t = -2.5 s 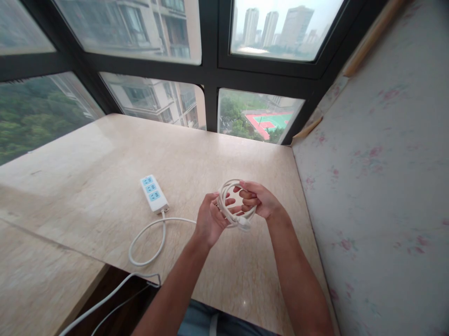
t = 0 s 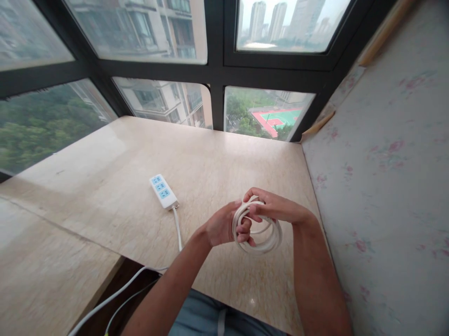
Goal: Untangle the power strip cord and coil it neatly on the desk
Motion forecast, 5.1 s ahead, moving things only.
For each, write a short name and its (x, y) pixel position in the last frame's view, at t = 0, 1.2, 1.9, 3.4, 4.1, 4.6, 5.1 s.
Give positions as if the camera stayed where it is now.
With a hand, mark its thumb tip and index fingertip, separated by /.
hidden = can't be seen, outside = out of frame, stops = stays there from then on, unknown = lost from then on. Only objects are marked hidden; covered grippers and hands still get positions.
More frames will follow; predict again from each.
white power strip with blue sockets and cord: (163, 190) (160, 190) (160, 193) (154, 191) (175, 201) stops
left hand: (244, 205)/(256, 221) (212, 171)/(226, 188) (231, 202)/(244, 208) (222, 164)/(223, 180) (209, 175)/(209, 184) (222, 177)/(226, 185) (234, 190)/(232, 187)
right hand: (243, 206)/(243, 204) (269, 196)/(244, 191) (246, 191)/(249, 200) (232, 220)/(225, 214) (250, 174)/(242, 175) (238, 177)/(237, 172) (248, 172)/(246, 174)

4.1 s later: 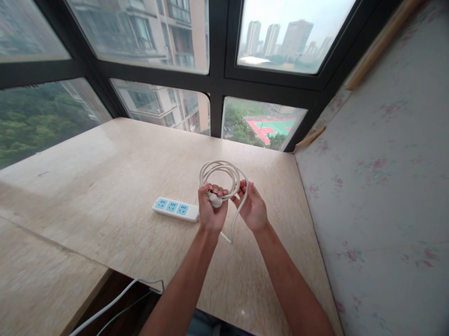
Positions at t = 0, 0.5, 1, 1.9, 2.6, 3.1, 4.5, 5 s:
white power strip with blue sockets and cord: (175, 209) (176, 208) (176, 209) (183, 212) (183, 216) (193, 219) (215, 193) (245, 192)
left hand: (211, 183)/(211, 192) (224, 186)/(227, 194) (235, 198)/(232, 196) (228, 181)/(235, 202) (210, 179)/(216, 194) (221, 195)/(233, 204) unknown
right hand: (251, 183)/(243, 184) (240, 186)/(238, 180) (248, 182)/(246, 183) (242, 198)/(242, 199) (248, 195)/(237, 191) (253, 187)/(251, 191) (251, 211)/(254, 216) (261, 221)/(258, 223)

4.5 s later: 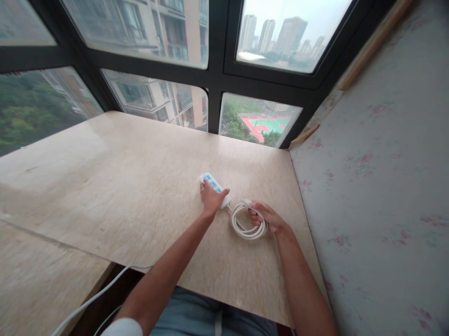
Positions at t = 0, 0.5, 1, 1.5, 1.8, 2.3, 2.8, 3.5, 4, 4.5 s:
white power strip with blue sockets and cord: (215, 188) (243, 187) (258, 190) (255, 194) stops
right hand: (250, 204)/(252, 209) (259, 213)/(256, 215) (262, 216)/(263, 216) (272, 209)/(271, 210) (271, 215)/(271, 213) (273, 218)/(274, 213) (277, 217)/(277, 215) (272, 220)/(275, 219) (271, 220)/(273, 218) (264, 218)/(266, 218)

